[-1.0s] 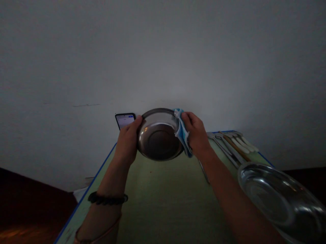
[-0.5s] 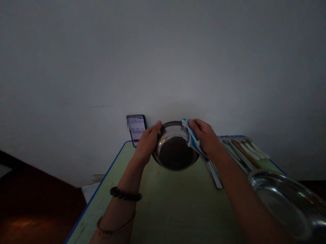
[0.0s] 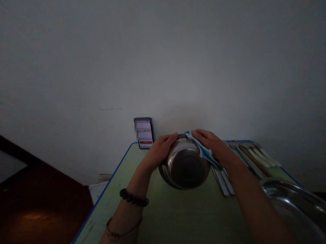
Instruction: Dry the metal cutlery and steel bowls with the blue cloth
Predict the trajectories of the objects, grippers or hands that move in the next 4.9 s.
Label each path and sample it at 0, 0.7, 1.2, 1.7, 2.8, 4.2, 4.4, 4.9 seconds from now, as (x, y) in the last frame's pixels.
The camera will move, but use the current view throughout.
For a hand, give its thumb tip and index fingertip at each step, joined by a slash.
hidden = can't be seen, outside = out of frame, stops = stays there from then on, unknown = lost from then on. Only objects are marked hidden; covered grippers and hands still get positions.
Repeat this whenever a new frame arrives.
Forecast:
small steel bowl: (185, 161) (179, 145) (183, 153) (185, 130) (181, 152) (179, 156) (179, 159) (179, 162)
blue cloth: (204, 149) (203, 143) (201, 141) (211, 143) (203, 139) (200, 141) (198, 142) (195, 144)
left hand: (177, 133)/(181, 144) (163, 123)/(167, 134) (170, 127)/(172, 139) (156, 125)/(162, 141) (168, 127)/(170, 141) (169, 131)/(169, 142) (173, 134)/(173, 146) (175, 135)/(176, 145)
right hand: (192, 131)/(190, 138) (203, 120)/(197, 125) (199, 123)/(192, 127) (212, 120)/(200, 121) (198, 125)/(195, 132) (196, 127)/(193, 134) (193, 129)/(190, 137) (190, 131)/(189, 139)

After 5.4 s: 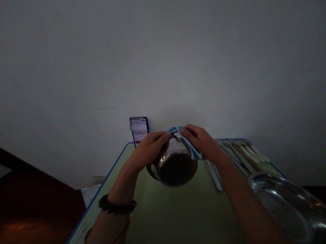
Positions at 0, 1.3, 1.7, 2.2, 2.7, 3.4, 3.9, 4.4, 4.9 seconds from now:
small steel bowl: (174, 160) (174, 160) (174, 161) (174, 161) (174, 161) (172, 143) (172, 159) (173, 153) (173, 151)
blue cloth: (187, 142) (186, 142) (186, 142) (186, 143) (186, 143) (199, 141) (188, 142) (190, 140) (194, 142)
left hand: (172, 133)/(172, 146) (173, 134)/(170, 147) (173, 134)/(171, 147) (173, 135)/(171, 148) (174, 135)/(172, 147) (155, 125)/(159, 134) (170, 133)/(168, 145) (166, 129)/(166, 140) (163, 127)/(163, 141)
right hand: (182, 129)/(180, 137) (181, 130)/(179, 137) (180, 131)/(179, 138) (180, 131)/(178, 139) (179, 131)/(179, 139) (194, 122)/(189, 130) (181, 129)/(180, 137) (186, 125)/(183, 134) (189, 125)/(186, 133)

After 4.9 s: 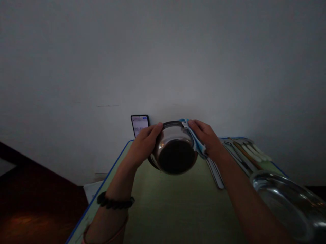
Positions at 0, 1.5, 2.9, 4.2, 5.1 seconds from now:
small steel bowl: (174, 148) (172, 157) (173, 138) (177, 160) (175, 156)
left hand: (163, 124)/(164, 138) (171, 129)/(169, 142) (155, 121)/(161, 134) (171, 131)/(173, 140) (169, 129)/(169, 140)
right hand: (189, 121)/(187, 131) (182, 125)/(180, 135) (195, 118)/(189, 124) (185, 128)/(182, 136) (183, 126)/(181, 133)

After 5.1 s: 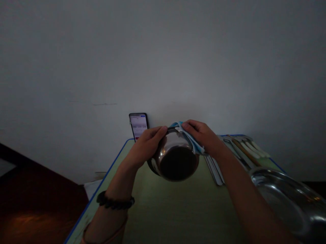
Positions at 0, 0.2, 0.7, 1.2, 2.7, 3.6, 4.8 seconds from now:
small steel bowl: (174, 155) (171, 148) (172, 146) (173, 154) stops
blue cloth: (191, 138) (193, 138) (197, 138) (190, 138) (186, 140) stops
left hand: (168, 128)/(169, 139) (158, 122)/(161, 134) (161, 123)/(163, 135) (168, 128)/(170, 139) (170, 129)/(172, 138) (168, 128)/(170, 139) (167, 127)/(168, 138)
right hand: (182, 125)/(181, 132) (187, 120)/(182, 128) (188, 119)/(184, 127) (182, 123)/(179, 131) stops

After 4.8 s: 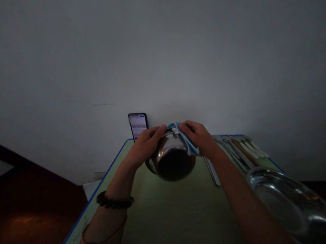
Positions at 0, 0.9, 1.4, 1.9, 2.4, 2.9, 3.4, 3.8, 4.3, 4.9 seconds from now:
small steel bowl: (172, 155) (172, 156) (172, 133) (174, 157) (174, 137) (173, 157) (173, 134) (174, 139) (166, 143) (166, 133)
blue cloth: (185, 139) (189, 139) (200, 136) (192, 139) (203, 134) (190, 139) (200, 135) (185, 118) (173, 127) (182, 123)
left hand: (167, 127)/(168, 138) (168, 130)/(168, 142) (150, 119)/(156, 126) (167, 129)/(169, 139) (154, 121)/(161, 132) (168, 129)/(169, 140) (152, 119)/(156, 130) (165, 124)/(164, 138) (163, 123)/(166, 135) unknown
right hand: (181, 124)/(178, 132) (180, 125)/(178, 132) (197, 115)/(189, 120) (182, 125)/(181, 133) (197, 114)/(191, 121) (181, 125)/(180, 133) (198, 115)/(192, 118) (192, 116)/(186, 116) (172, 129)/(167, 122) (191, 118)/(185, 109)

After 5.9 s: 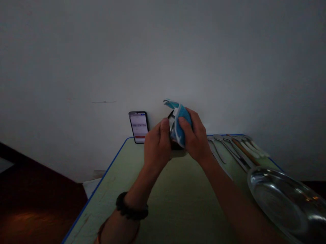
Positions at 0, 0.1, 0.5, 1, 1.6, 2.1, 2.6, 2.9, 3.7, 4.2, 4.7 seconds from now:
small steel bowl: (173, 131) (174, 134) (166, 131) (178, 112) (154, 110) (178, 116) (177, 114) (156, 112) (162, 117) (164, 121) (160, 110)
blue cloth: (179, 122) (182, 120) (178, 122) (187, 109) (168, 110) (191, 104) (187, 109) (172, 113) (186, 110) (183, 114) (173, 111)
left hand: (167, 120)/(170, 138) (161, 117)/(166, 135) (146, 124)/(155, 120) unknown
right hand: (183, 118)/(181, 109) (186, 116)/(182, 109) (177, 123)/(180, 109) (178, 121)/(188, 99) (167, 129)/(171, 103) (186, 116)/(195, 96) (176, 121)/(195, 97) (157, 133)/(185, 99) (181, 127)/(192, 101) (185, 121)/(191, 100) (165, 134)/(185, 98)

